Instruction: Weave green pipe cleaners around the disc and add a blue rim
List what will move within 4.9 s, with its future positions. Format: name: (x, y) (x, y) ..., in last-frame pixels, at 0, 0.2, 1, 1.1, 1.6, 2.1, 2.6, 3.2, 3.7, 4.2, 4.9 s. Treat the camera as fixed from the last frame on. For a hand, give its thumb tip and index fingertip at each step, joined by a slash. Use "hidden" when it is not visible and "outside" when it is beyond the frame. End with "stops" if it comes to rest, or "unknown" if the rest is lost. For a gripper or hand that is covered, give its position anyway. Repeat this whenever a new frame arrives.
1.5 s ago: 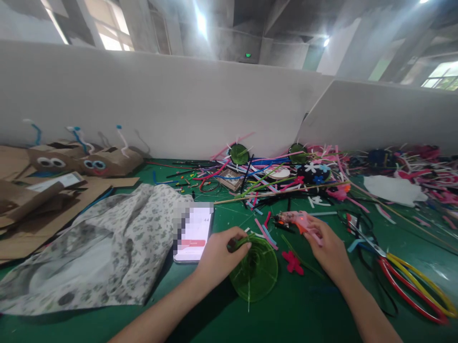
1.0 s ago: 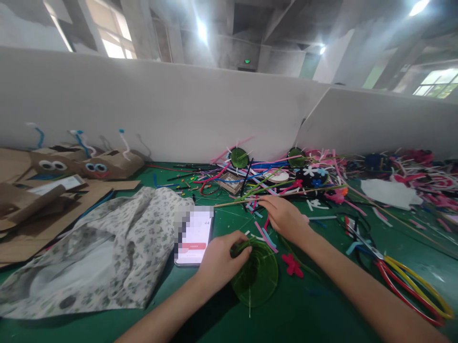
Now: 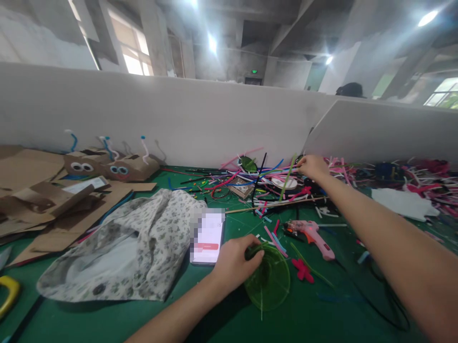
white pipe cleaner: hidden hidden hidden hidden hidden hidden (275, 145) (286, 205) (333, 286) (348, 284) (334, 270)
green pipe cleaner: (288, 176) (312, 180) (313, 191) (313, 193) (313, 205) stops
right hand: (297, 170)/(299, 166) (316, 169)/(315, 166) (278, 168)/(273, 159) (267, 172)/(260, 163) (261, 187)/(261, 181) unknown

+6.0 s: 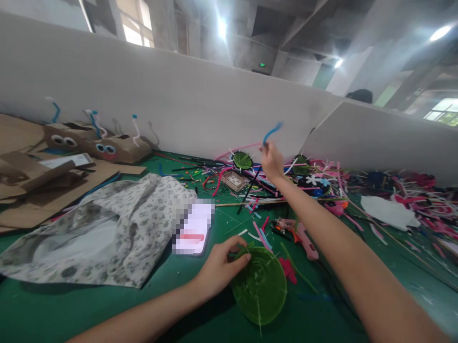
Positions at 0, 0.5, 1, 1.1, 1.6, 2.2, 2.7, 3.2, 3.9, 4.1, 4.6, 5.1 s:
green woven pipe cleaner disc: (259, 285) (256, 273) (257, 274) (257, 274) (259, 278) (257, 272) (258, 272) (258, 272) (258, 270) (257, 270) (257, 268) (254, 262)
pink hot glue gun: (298, 233) (298, 233) (302, 230) (300, 230) (294, 216) (280, 219) (278, 220) (279, 220) (283, 218) (284, 218) (286, 217) (292, 214)
blue pipe cleaner: (266, 141) (340, 139) (305, 226) (305, 229) (307, 221) (292, 234) (291, 236) (294, 237) (297, 235) (298, 234) (300, 234) (305, 232)
white pipe cleaner: (300, 163) (278, 166) (278, 166) (278, 166) hidden hidden hidden hidden hidden hidden hidden hidden
left hand: (250, 255)/(247, 251) (248, 246)/(243, 244) (249, 248)/(243, 246) (249, 248)/(243, 247) (250, 251)/(244, 250) (249, 247)/(243, 245) (249, 247)/(243, 248) (249, 247)/(242, 248) (248, 245)/(242, 246) (248, 245)/(241, 246) (249, 244)/(241, 245) (246, 240)/(238, 241)
right hand: (262, 151)/(260, 146) (331, 150)/(326, 140) (291, 230)/(303, 233) (292, 234)/(299, 229) (291, 226)/(300, 230) (287, 235)/(286, 235) (287, 237)/(288, 240) (291, 237)/(288, 238) (296, 236)/(291, 234) (297, 237)/(291, 233) (299, 235)/(296, 233) (302, 231)/(301, 233)

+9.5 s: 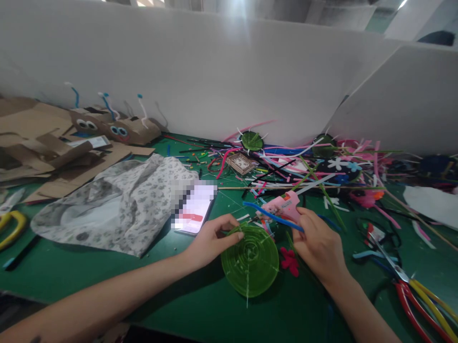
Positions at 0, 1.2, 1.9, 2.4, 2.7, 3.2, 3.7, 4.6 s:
green woven pipe cleaner disc: (250, 260) (249, 263) (247, 269) stops
pink hot glue gun: (283, 207) (305, 224) stops
blue pipe cleaner: (301, 229) (333, 232) (248, 217) (252, 219) (254, 216) (279, 204) (382, 194) (310, 240)
left hand: (243, 234)/(237, 233) (243, 237)/(239, 238) (243, 242)/(241, 243) (242, 241)/(242, 233) (243, 239)/(244, 232) (242, 240)/(243, 234) stops
right hand: (298, 225)/(295, 226) (316, 229)/(319, 228) (256, 223)/(254, 227) (256, 224)/(255, 231) (253, 220)/(258, 226) (277, 213)/(282, 221) (343, 189)/(365, 211) (284, 229)/(280, 227)

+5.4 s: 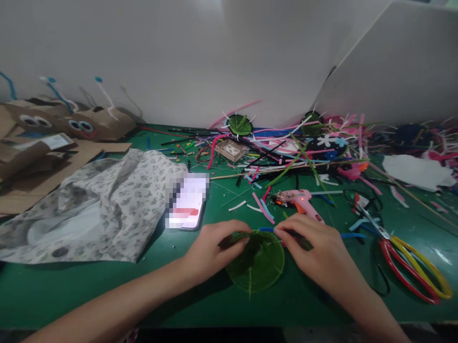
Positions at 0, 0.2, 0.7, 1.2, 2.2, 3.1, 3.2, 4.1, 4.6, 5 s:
blue pipe cleaner: (311, 233) (313, 236) (311, 238) (311, 237) (313, 240) (317, 242) (318, 241) (325, 244) (320, 261) (323, 260)
left hand: (246, 239)/(251, 236) (246, 243)/(253, 238) (246, 243)/(253, 237) (246, 242)/(252, 237) (246, 240)/(251, 235) (248, 242)/(253, 238) (248, 242)/(253, 238) (245, 254)/(257, 252) (246, 275)/(261, 266) (245, 274)/(260, 265)
right hand: (282, 230)/(278, 233) (287, 234)/(280, 237) (284, 237)/(278, 237) (284, 239)/(277, 231) (334, 233)/(324, 221) (337, 228)/(323, 222) (339, 231)/(326, 224) (285, 254)/(278, 251) (286, 274)/(285, 275) (289, 281)/(279, 276)

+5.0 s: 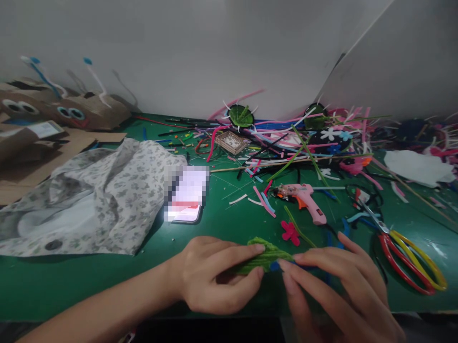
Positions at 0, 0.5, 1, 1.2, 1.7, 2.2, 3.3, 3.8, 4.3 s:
green woven pipe cleaner disc: (260, 259) (258, 256) (256, 252) (255, 250) (257, 261) (258, 264) (256, 259) (257, 263) (260, 268)
blue pipe cleaner: (331, 255) (339, 243) (315, 226) (320, 231) (329, 239) (326, 235) (326, 231) (326, 246) (332, 252)
left hand: (248, 268)/(263, 259) (253, 261)/(263, 256) (244, 223)/(245, 216) (246, 220)/(242, 211) (249, 231)/(251, 224) (250, 233)/(250, 224) (247, 229)/(249, 223) (245, 248)/(258, 245) (246, 259)/(259, 256)
right hand: (294, 275)/(285, 271) (270, 243)/(266, 249) (395, 215)/(423, 178) (295, 233)/(286, 219) (275, 234)/(264, 219) (275, 240)/(266, 214) (267, 243)/(276, 212) (277, 243)/(274, 237) (280, 256)/(282, 260)

